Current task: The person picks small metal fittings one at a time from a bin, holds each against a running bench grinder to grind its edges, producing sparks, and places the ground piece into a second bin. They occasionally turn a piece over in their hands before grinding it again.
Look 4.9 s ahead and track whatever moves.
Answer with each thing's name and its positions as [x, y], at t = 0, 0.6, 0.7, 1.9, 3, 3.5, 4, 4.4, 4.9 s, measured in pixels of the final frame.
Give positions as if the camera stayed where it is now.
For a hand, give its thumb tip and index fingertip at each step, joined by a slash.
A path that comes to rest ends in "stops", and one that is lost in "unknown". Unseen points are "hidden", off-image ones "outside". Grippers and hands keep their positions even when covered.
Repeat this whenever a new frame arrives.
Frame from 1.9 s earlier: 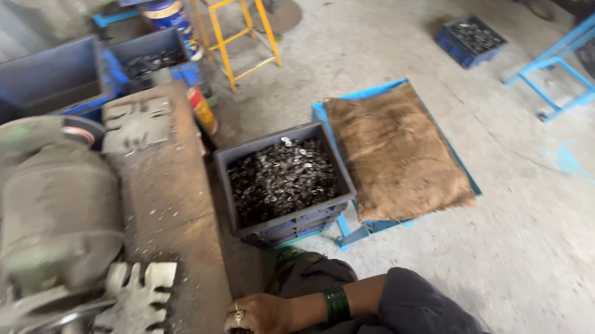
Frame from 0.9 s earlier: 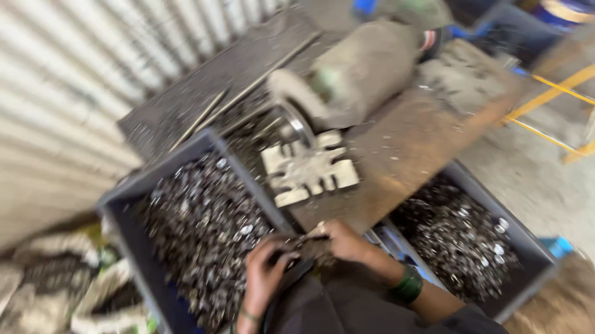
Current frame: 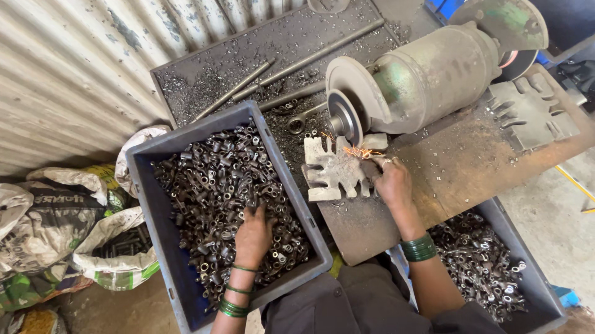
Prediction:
small metal eyelet fitting: hidden hidden hidden hidden [330, 213] [329, 215] [383, 170] stops
left hand: [272, 221]/[260, 203] [270, 226]/[259, 212] [270, 226]/[260, 213] [266, 215]/[259, 205] [332, 212]/[330, 216] [327, 213]/[324, 216] [319, 202]/[314, 185] [322, 204]/[318, 189] [281, 197]/[263, 182]
right hand: [371, 172]/[373, 155] [375, 163]/[378, 151] [375, 163]/[377, 150] [371, 157]/[376, 148] [349, 224]/[346, 207] [339, 221]/[340, 207] [399, 186]/[397, 168] [399, 184]/[399, 168] [403, 193]/[398, 174]

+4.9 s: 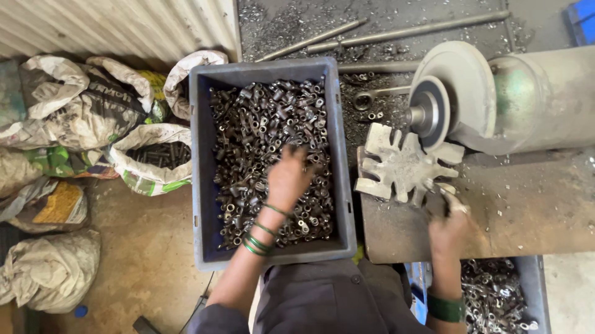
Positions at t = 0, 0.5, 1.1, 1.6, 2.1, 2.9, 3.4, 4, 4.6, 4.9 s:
small metal eyelet fitting: [431, 186] [425, 168] [426, 161] [427, 160] [473, 215] hidden hidden hidden hidden hidden
small metal eyelet fitting: hidden hidden hidden hidden [304, 160] [374, 226] [423, 188] [424, 174] [421, 164] [419, 163]
left hand: [319, 168]/[307, 147] [298, 166]/[284, 161] [293, 183]/[283, 171] [296, 175]/[282, 166] [303, 169]/[310, 154] [368, 231]/[366, 208] [293, 193]/[276, 170] [240, 190]/[232, 187] [230, 198]/[229, 185] [225, 193]/[225, 187]
right hand: [442, 211]/[446, 191] [430, 192]/[438, 178] [437, 183]/[443, 166] [429, 175]/[440, 168] [473, 237]/[478, 235] [394, 242]/[386, 218] [430, 204]/[430, 189] [423, 188]/[436, 183] [435, 182]/[439, 169] [428, 177]/[436, 169]

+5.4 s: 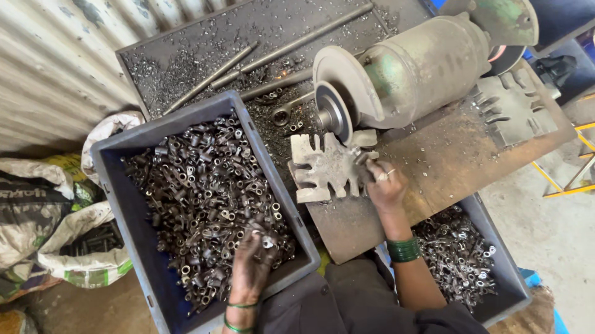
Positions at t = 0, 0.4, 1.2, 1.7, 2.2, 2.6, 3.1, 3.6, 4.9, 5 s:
small metal eyelet fitting: [266, 241] [281, 244] [305, 224] [307, 217] [308, 220] [306, 246] [349, 156] [353, 150] hidden hidden
small metal eyelet fitting: hidden hidden hidden hidden hidden hidden hidden hidden [326, 233] [348, 232]
left hand: [255, 236]/[260, 219] [281, 241]/[283, 227] [306, 225]/[289, 193] [307, 221]/[292, 185] [310, 221]/[297, 189] [303, 245]/[300, 220] [216, 179]/[202, 178] [221, 203]/[211, 176] [330, 243]/[325, 226] [346, 236]/[342, 222]
right hand: [362, 167]/[370, 162] [354, 156]/[362, 150] [412, 196]/[412, 175] [373, 186]/[368, 162] [367, 191]/[368, 174] [316, 251]/[312, 236] [359, 169]/[363, 156] [364, 161]/[366, 150] [409, 233]/[411, 208] [374, 241]/[371, 217]

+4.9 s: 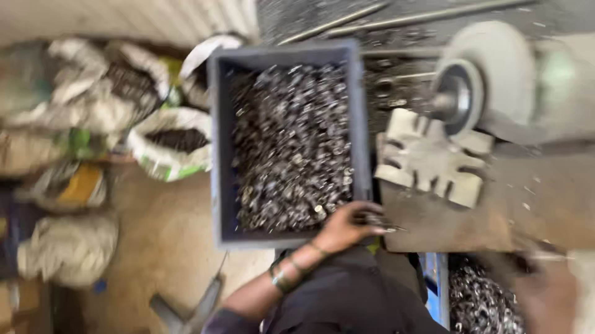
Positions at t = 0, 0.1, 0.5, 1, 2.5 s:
small metal eyelet fitting: [377, 221] [403, 230] [439, 174] [442, 156] [432, 143]
left hand: [378, 232]/[379, 214] [399, 232]/[399, 218] [313, 192]/[289, 147] [295, 182]/[281, 154] [316, 182]/[323, 180]
right hand: [472, 258]/[486, 236] [426, 249]/[433, 225] [453, 198]/[451, 174] [450, 181]/[456, 163] [431, 154]/[442, 151]

